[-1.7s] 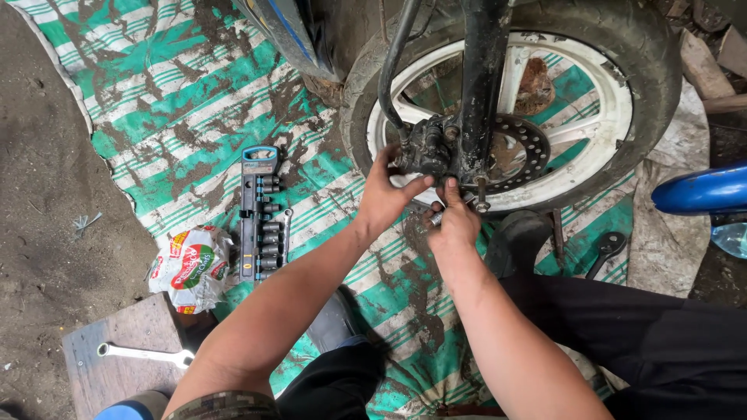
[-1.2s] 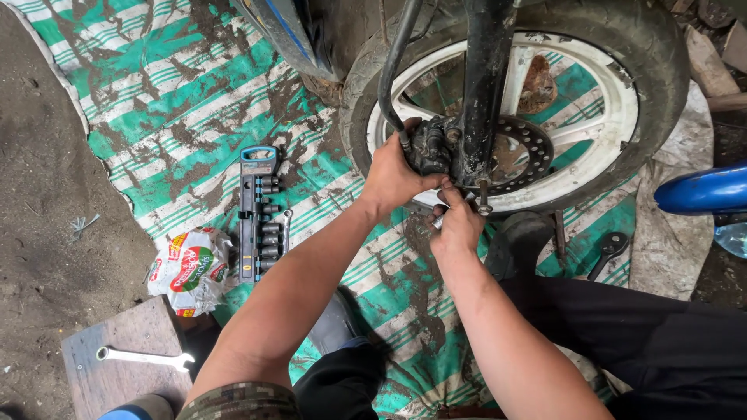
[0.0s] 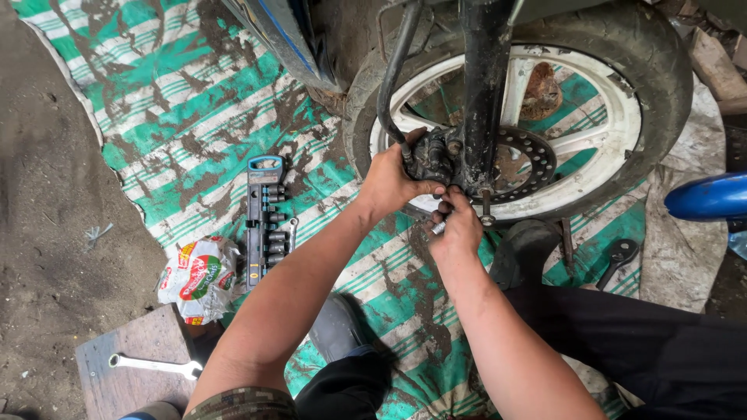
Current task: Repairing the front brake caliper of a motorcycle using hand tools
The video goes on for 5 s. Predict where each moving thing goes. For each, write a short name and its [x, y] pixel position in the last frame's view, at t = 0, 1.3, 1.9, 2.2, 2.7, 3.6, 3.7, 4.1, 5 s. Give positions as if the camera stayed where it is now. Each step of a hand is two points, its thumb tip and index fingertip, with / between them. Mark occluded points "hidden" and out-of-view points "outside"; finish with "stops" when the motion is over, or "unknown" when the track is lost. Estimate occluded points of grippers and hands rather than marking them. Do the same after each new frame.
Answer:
steel socket with extension: [441, 224] [446, 213] [448, 211] [446, 210] [448, 211] [447, 210] [445, 215] [434, 221] [421, 268]
black ratchet wrench: [615, 264] [615, 264] [615, 264] [615, 264] [615, 264] [615, 264] [615, 264] [615, 264] [570, 249]
left hand: [441, 194]/[421, 132] [439, 192]/[419, 131] [438, 193]/[421, 130] [436, 194]/[421, 131] [438, 193]/[421, 131] [439, 193]/[409, 130] [429, 181]/[396, 143] [435, 207]/[427, 227] [430, 260]/[424, 262]
right hand: [456, 188]/[450, 198] [458, 200]/[454, 202] [455, 195]/[449, 201] [455, 199]/[444, 202] [453, 198]/[445, 203] [450, 202]/[447, 209] [452, 202]/[447, 208] [457, 207]/[435, 221] [559, 252]/[573, 266]

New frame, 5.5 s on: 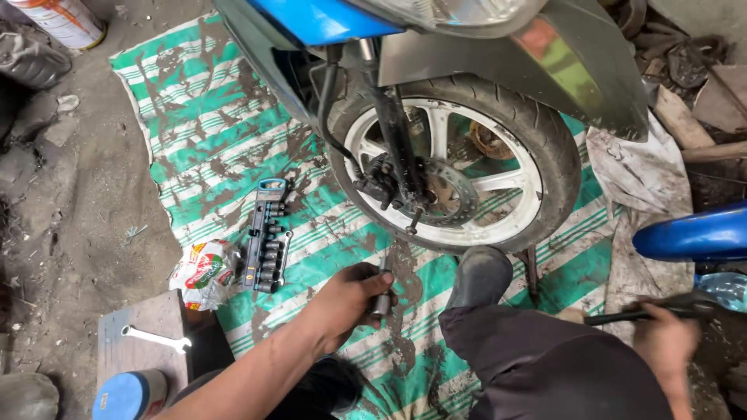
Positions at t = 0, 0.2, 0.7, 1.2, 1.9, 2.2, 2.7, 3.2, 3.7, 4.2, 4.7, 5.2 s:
steel socket with extension: [383, 287] [383, 276] [378, 246] [412, 267] [399, 222] [389, 192] [392, 190] stops
black ratchet wrench: [648, 313] [624, 306] [512, 273] [515, 289] [484, 263] [464, 233] [411, 232] [408, 224] [421, 232] [422, 228] [405, 229] [409, 225]
left hand: [387, 276]/[393, 284] [391, 261]/[390, 265] [381, 221]/[389, 244] [424, 251]/[427, 268] [394, 223]/[398, 232] [389, 196]/[388, 205] [393, 187]/[394, 201] [392, 186]/[394, 200] [393, 185]/[388, 197] [389, 183]/[389, 196] [404, 192]/[391, 201] [394, 192]/[385, 199]

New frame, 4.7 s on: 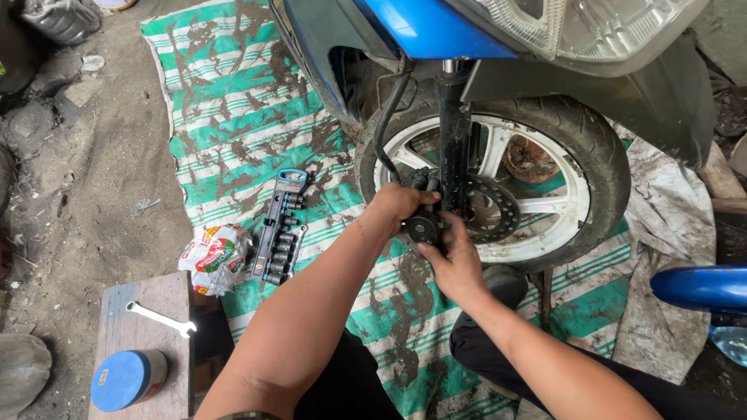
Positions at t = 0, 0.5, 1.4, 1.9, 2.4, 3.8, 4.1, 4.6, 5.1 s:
black ratchet wrench: [437, 236] [441, 233] [506, 242] [410, 245] [502, 250] [459, 242] [451, 237] [413, 242] [507, 242]
right hand: [418, 248]/[437, 216] [426, 244]/[443, 221] [450, 242]/[460, 221] [420, 235]/[416, 230] [439, 241]/[450, 225] [438, 243]/[450, 233] [433, 239]/[442, 231] [406, 251]/[408, 237] [454, 244]/[460, 226]

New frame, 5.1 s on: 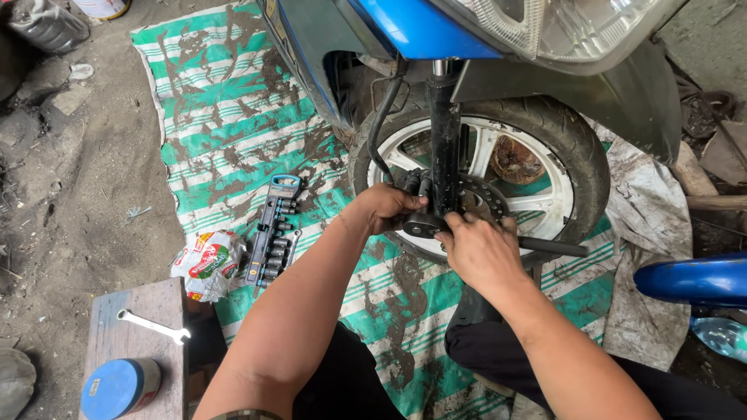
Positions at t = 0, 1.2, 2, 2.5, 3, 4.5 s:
black ratchet wrench: [495, 237] [491, 242] [402, 244] [485, 242] [410, 237] [418, 167]
left hand: [428, 201]/[419, 205] [430, 196]/[418, 202] [434, 207]/[421, 209] [437, 199]/[425, 202] [425, 196]/[418, 200] [432, 169]/[408, 159]
right hand: [446, 240]/[451, 223] [441, 234]/[454, 231] [414, 233]/[400, 232] [437, 235]/[445, 225] [420, 234]/[418, 230] [434, 238]/[393, 258]

